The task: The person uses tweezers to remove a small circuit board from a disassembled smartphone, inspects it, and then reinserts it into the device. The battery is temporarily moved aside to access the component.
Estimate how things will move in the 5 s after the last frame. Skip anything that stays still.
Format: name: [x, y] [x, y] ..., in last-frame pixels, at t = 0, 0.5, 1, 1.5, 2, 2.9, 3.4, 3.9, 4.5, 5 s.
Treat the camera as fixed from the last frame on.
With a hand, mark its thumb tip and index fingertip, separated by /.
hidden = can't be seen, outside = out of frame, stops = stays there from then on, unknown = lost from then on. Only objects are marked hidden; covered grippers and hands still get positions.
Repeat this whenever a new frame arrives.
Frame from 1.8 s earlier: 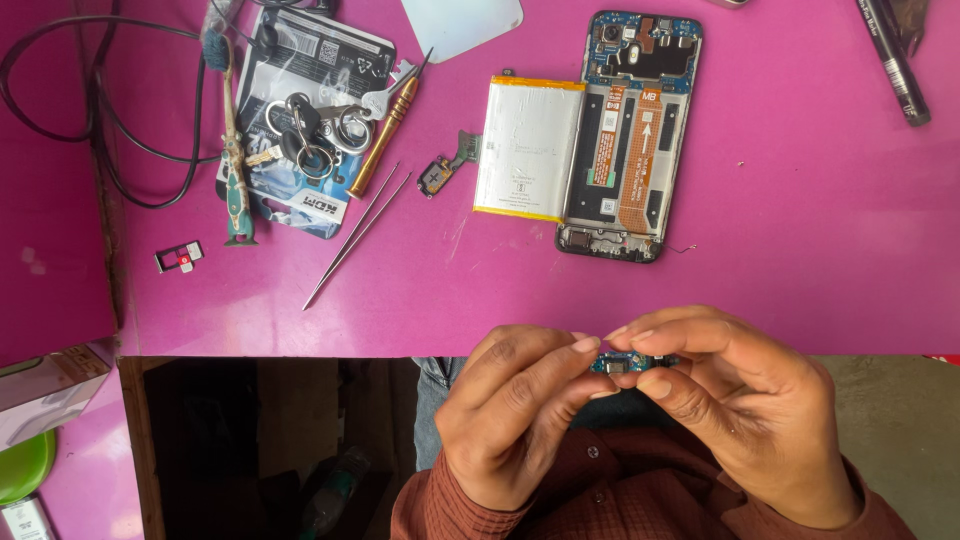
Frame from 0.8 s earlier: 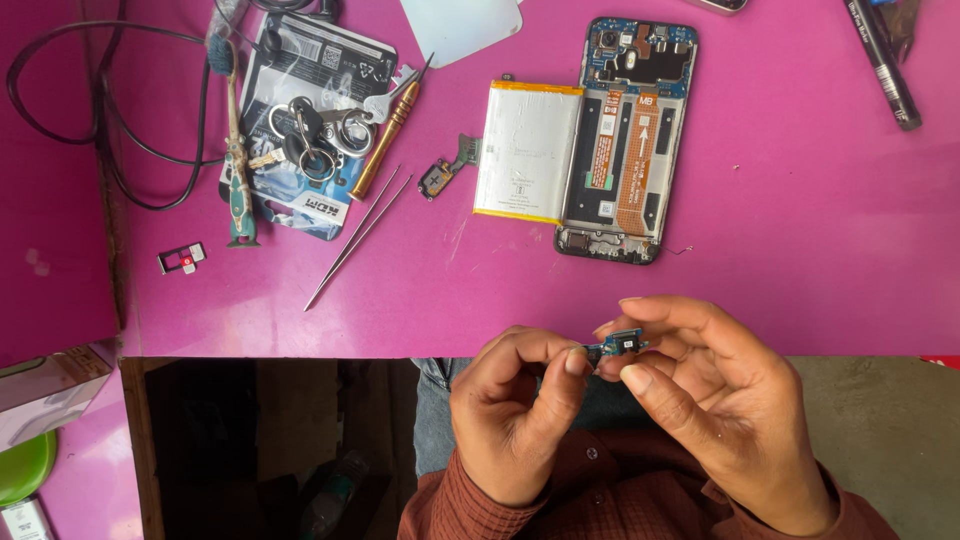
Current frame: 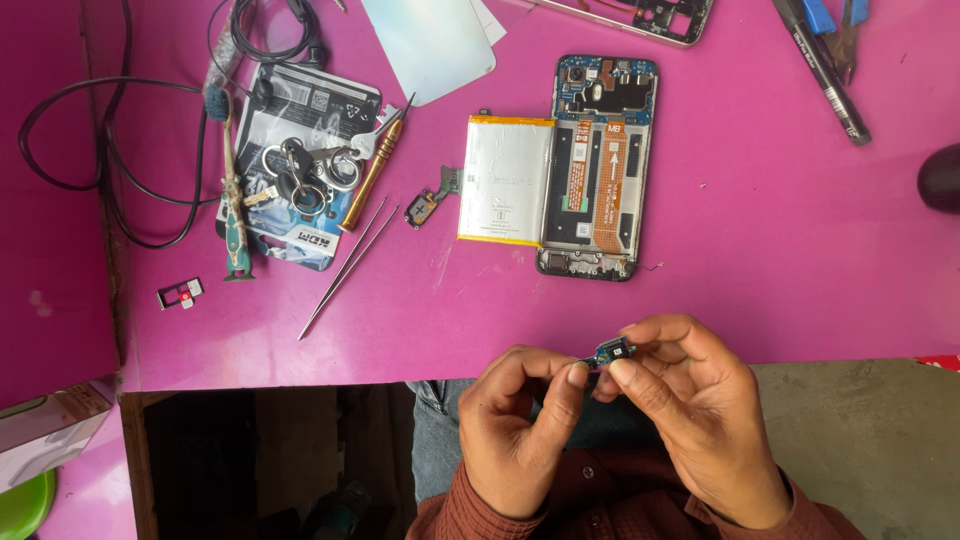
small blue circuit board: [603, 355] [608, 329] [591, 280] [602, 265] [602, 270] [591, 270] stops
left hand: [579, 375]/[577, 377] [580, 358]/[579, 299] [565, 298]/[570, 264] [583, 283]/[590, 250] [579, 285]/[586, 251] [570, 326]/[597, 267] [570, 323]/[597, 265] [572, 315]/[584, 264] [594, 314]/[575, 260] [617, 315]/[601, 255]
right hand: [625, 368]/[620, 334] [635, 351]/[636, 309] [647, 320]/[667, 289] [628, 298]/[640, 279] [627, 293]/[634, 271] [623, 290]/[640, 277] [623, 291]/[632, 277] [626, 296]/[627, 279] [623, 296]/[626, 270] [620, 299]/[628, 263]

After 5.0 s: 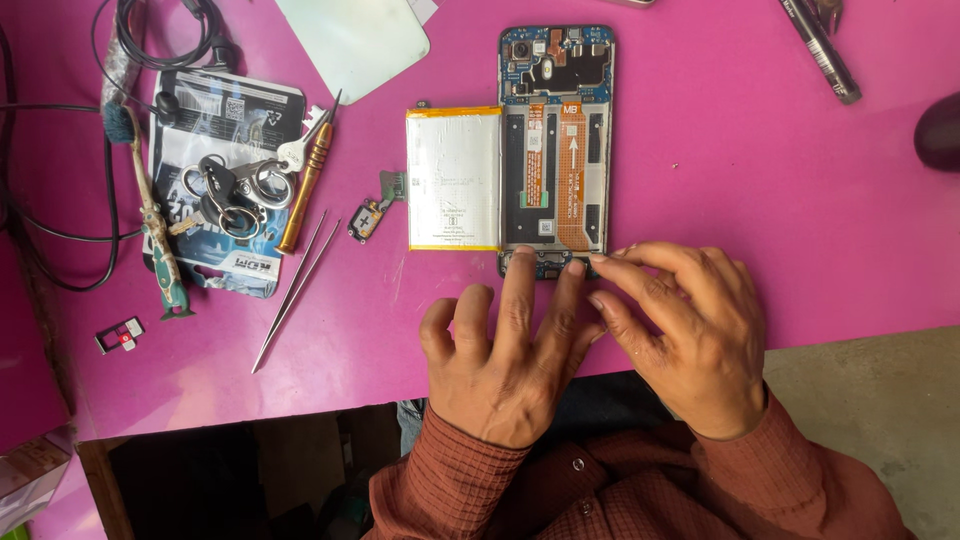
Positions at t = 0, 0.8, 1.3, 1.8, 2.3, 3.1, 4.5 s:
left hand: [593, 319]/[569, 259] [604, 320]/[576, 260] [588, 341]/[550, 267] [602, 358]/[555, 273] [606, 354]/[555, 269] [569, 292]/[567, 241] [571, 249]/[548, 237]
right hand: [598, 298]/[602, 260] [602, 295]/[602, 247] [596, 295]/[604, 253] [594, 300]/[604, 251] [593, 300]/[596, 257] [604, 292]/[597, 262] [577, 288]/[630, 268]

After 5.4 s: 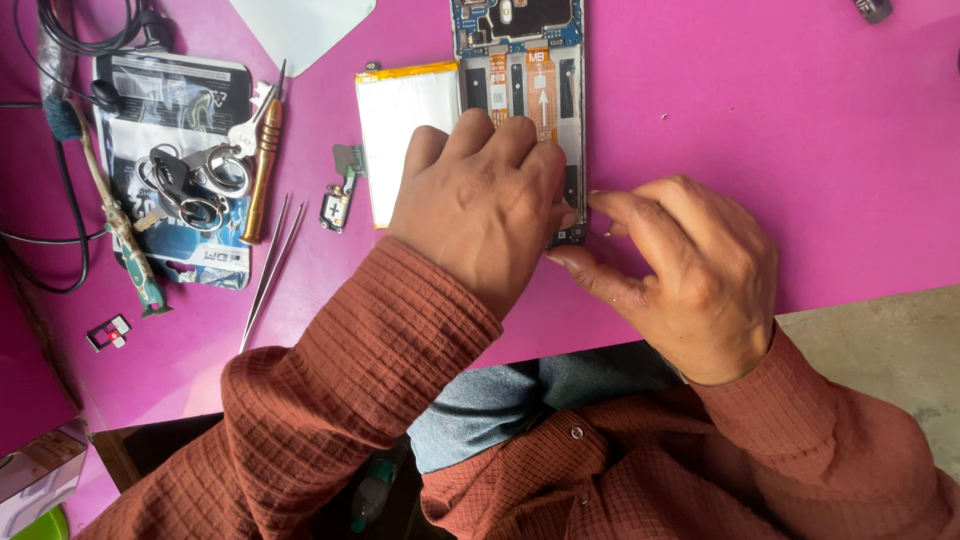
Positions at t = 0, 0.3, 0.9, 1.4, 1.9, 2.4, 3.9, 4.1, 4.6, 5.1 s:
metal tweezers: [273, 273] [273, 273] [273, 273] [273, 273] [271, 286] [393, 391] [478, 302] [473, 305] [461, 302] [475, 313]
left hand: [561, 213]/[533, 185] [564, 214]/[546, 189] [572, 207]/[538, 193] [561, 205]/[551, 191] [259, 318]/[232, 307] [385, 452]/[381, 388] [533, 245]/[525, 232] [533, 243]/[525, 230] [531, 249]/[520, 238] [543, 252]/[535, 239]
right hand: [558, 253]/[603, 201] [561, 256]/[603, 207] [568, 254]/[602, 199] [568, 262]/[597, 185] [569, 273]/[566, 218] [567, 262]/[566, 221] [567, 258]/[571, 219] [565, 260]/[571, 218] stops

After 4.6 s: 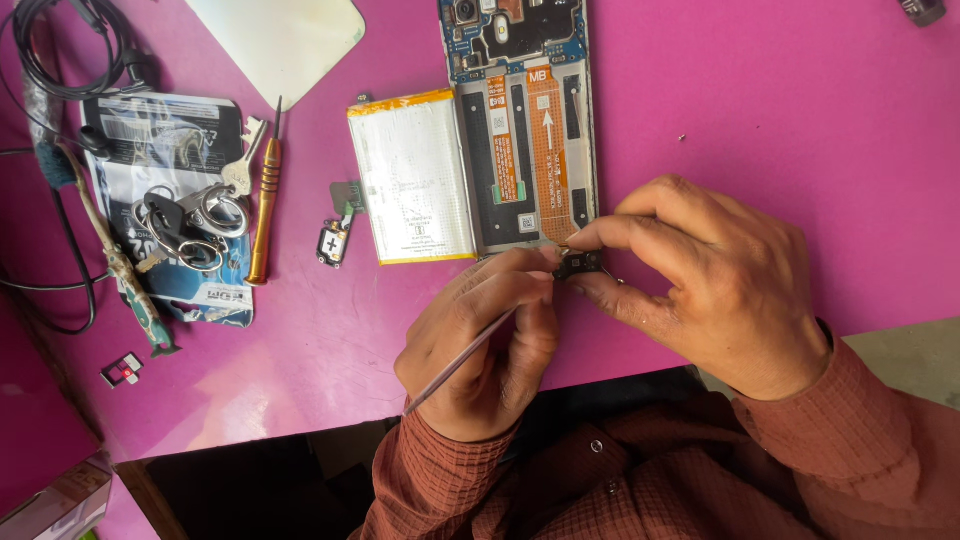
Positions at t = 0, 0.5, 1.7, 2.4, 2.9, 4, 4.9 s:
metal tweezers: [471, 348] [487, 360] [487, 370] [492, 373] [490, 369] [496, 370] [485, 393]
left hand: [546, 283]/[533, 277] [559, 287]/[549, 277] [558, 287]/[545, 282] [560, 286]/[545, 281] [558, 280]/[549, 276] [574, 287]/[566, 278] [554, 280]/[545, 283]

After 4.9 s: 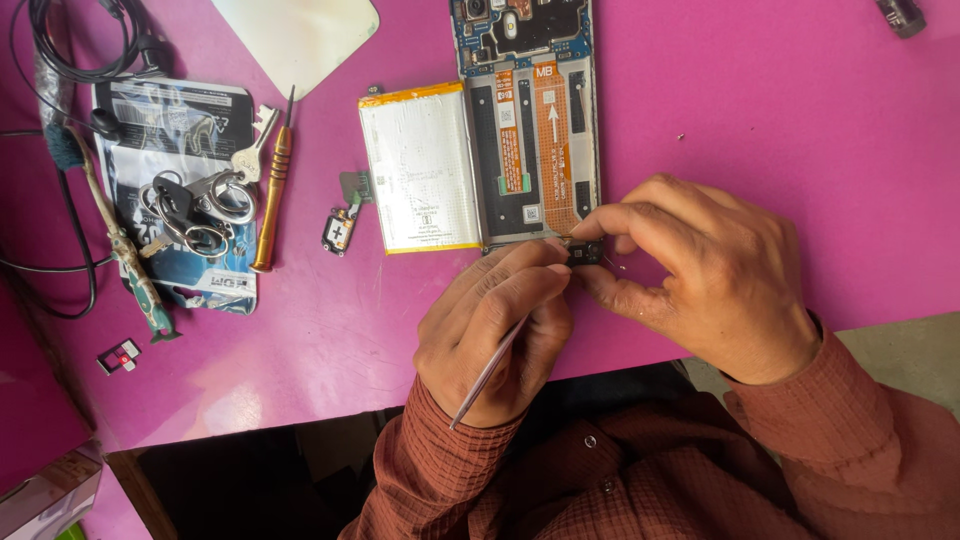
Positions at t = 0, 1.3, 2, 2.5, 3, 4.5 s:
metal tweezers: [499, 353] [237, 467] [235, 481] outside stops
opened smartphone: [530, 116] [530, 116] [530, 116] [530, 116] [530, 116] [524, 142]
left hand: [559, 269]/[552, 268] [348, 377]/[229, 369] [335, 361]/[290, 340] [433, 276]/[346, 267] [321, 222]/[309, 243] [412, 257]/[300, 203]
right hand: [582, 271]/[591, 232] [592, 270]/[588, 242] [594, 272]/[594, 233] [597, 195]/[592, 134] [606, 161]/[598, 124] [580, 278]/[570, 204]

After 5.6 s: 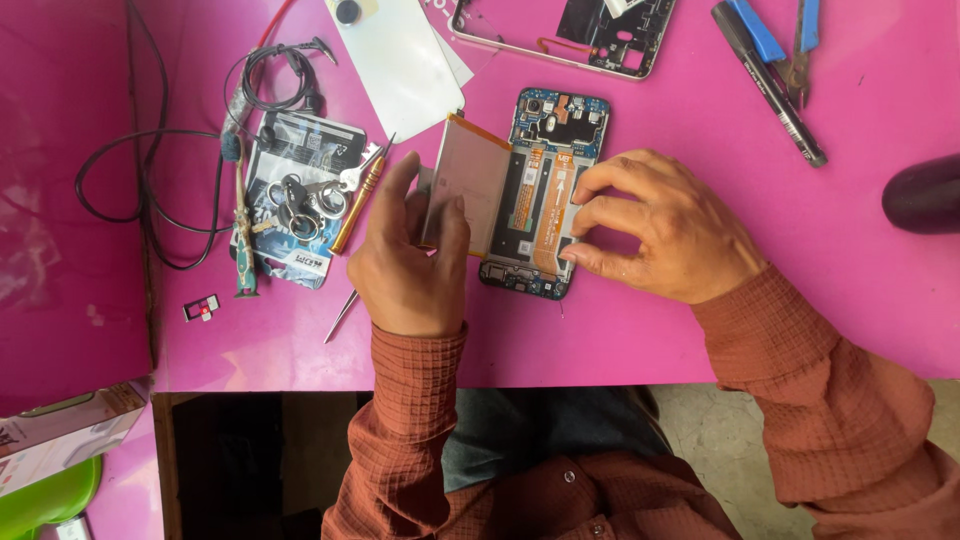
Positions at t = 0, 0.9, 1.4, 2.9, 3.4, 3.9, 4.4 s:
silver phone battery: [468, 187] [532, 208] [531, 203] [542, 218] [537, 215] stops
left hand: [453, 203]/[412, 160] [567, 239]/[535, 202] [562, 250]/[503, 188] [551, 260]/[522, 196] [544, 258]/[516, 193] [540, 259]/[512, 199] [544, 256]/[509, 189]
right hand: [573, 253]/[593, 229] [593, 230]/[586, 206] [589, 225]/[586, 208] [595, 198]/[577, 157] [621, 196]/[573, 151] [619, 194]/[580, 152] [617, 202]/[570, 159]

